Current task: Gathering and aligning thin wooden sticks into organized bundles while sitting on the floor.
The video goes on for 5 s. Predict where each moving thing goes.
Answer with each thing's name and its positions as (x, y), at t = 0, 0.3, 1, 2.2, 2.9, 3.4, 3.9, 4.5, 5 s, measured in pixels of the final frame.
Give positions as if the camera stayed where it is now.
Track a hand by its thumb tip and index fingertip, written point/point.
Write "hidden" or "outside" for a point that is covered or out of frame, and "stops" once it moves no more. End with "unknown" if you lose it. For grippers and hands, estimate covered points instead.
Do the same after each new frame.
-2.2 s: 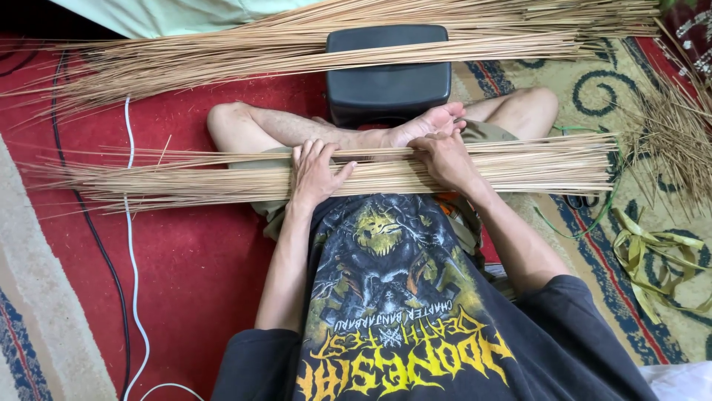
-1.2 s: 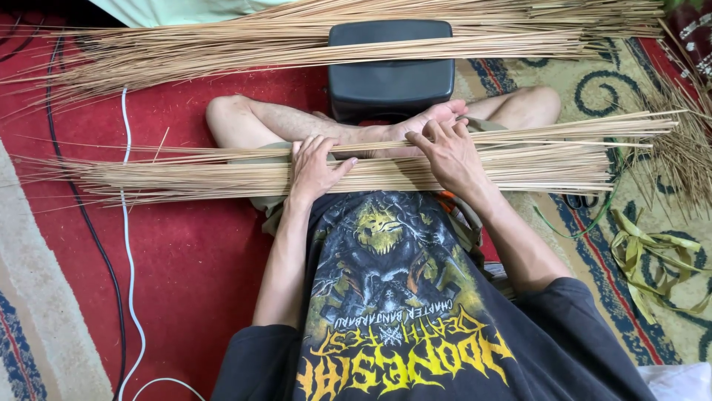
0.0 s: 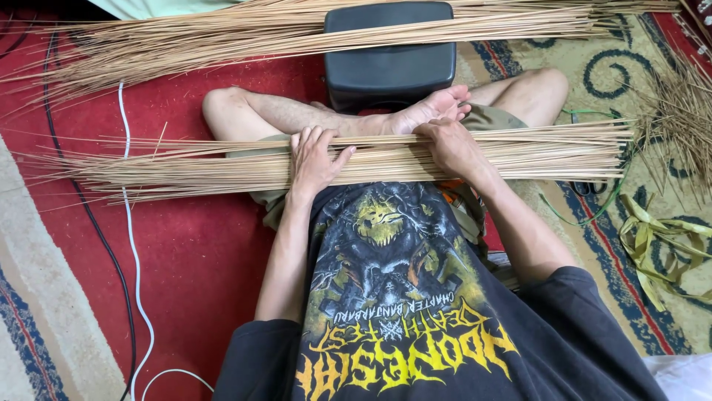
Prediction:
left hand: (353, 149)/(339, 137) (352, 154)/(335, 144) (353, 152)/(333, 149) (349, 151)/(331, 145) (355, 152)/(333, 149) (354, 151)/(335, 151) (351, 148)/(333, 148) (352, 149)/(336, 148) (355, 145)/(329, 133)

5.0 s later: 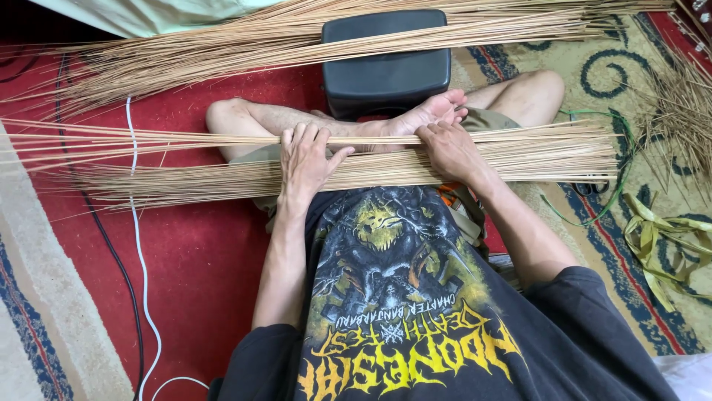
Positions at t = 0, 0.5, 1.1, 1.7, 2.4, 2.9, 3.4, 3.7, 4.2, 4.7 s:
small bunch of thin wooden sticks: (358, 140) (367, 145) (369, 149) (373, 149) (369, 147) (368, 148) (370, 148) (373, 145) (376, 144) (364, 146)
left hand: (354, 150)/(328, 139) (350, 155)/(330, 151) (350, 158)/(330, 163) (352, 161)/(332, 160) (347, 156)/(331, 153) (348, 159)/(329, 152) (353, 162)/(330, 156) (353, 161)/(331, 158) (347, 155)/(331, 156) (350, 154)/(326, 145)

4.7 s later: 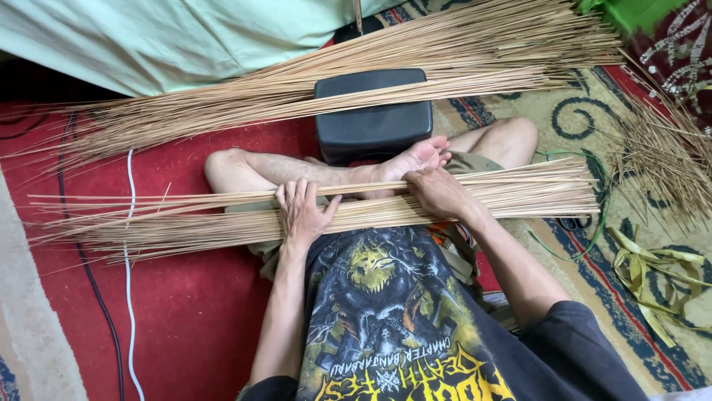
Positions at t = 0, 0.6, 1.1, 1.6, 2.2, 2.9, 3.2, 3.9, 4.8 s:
left hand: (341, 196)/(319, 189) (341, 201)/(320, 197) (343, 201)/(321, 197) (341, 197)/(321, 198) (337, 194)/(320, 192) (343, 198)/(318, 189) (344, 200)/(320, 190) (344, 199)/(318, 180) (352, 193)/(350, 193)

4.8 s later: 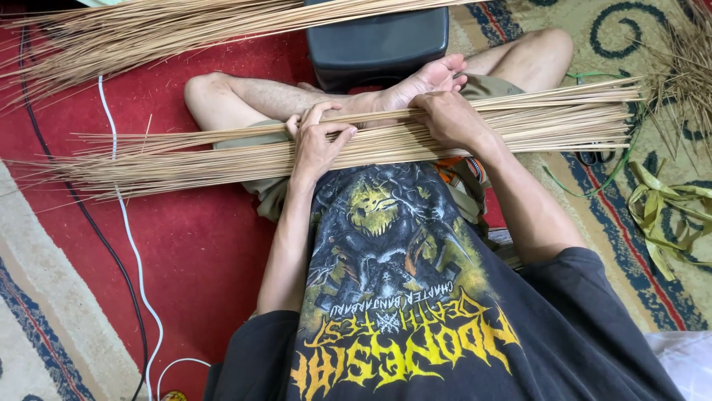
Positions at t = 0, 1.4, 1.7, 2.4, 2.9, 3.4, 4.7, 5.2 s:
left hand: (357, 129)/(355, 128) (347, 122)/(332, 112) (346, 120)/(329, 111) (355, 131)/(332, 113) (354, 131)/(331, 119) (352, 125)/(330, 122) (350, 126)/(330, 113) (352, 125)/(331, 108)
right hand: (422, 121)/(416, 112) (429, 102)/(415, 92) (421, 103)/(419, 96) (424, 112)/(421, 108) (428, 102)/(418, 97) (431, 107)/(414, 96) (437, 107)/(418, 98) (436, 103)/(416, 89)

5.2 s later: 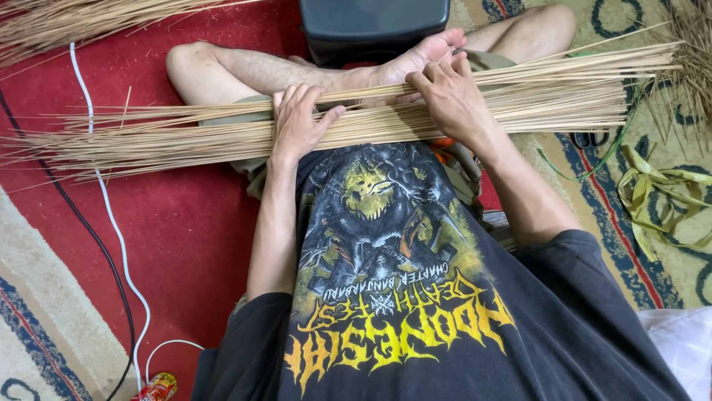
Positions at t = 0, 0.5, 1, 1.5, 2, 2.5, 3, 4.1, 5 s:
small bunch of thin wooden sticks: (367, 92) (365, 94) (359, 94) (365, 93) (367, 92) (359, 92) (360, 95) (359, 86) outside
left hand: (347, 109)/(324, 91) (342, 103)/(320, 98) (343, 105)/(321, 87) (346, 107)/(323, 92) (341, 101)/(323, 93) (341, 102)/(318, 85) (344, 107)/(321, 87) (343, 99)/(321, 89) (328, 4)/outside
right hand: (433, 86)/(413, 71) (420, 86)/(411, 76) (426, 98)/(412, 85) (420, 83)/(412, 77) (427, 87)/(410, 70) (413, 86)/(409, 77) (430, 99)/(415, 88) (423, 90)/(415, 76) outside

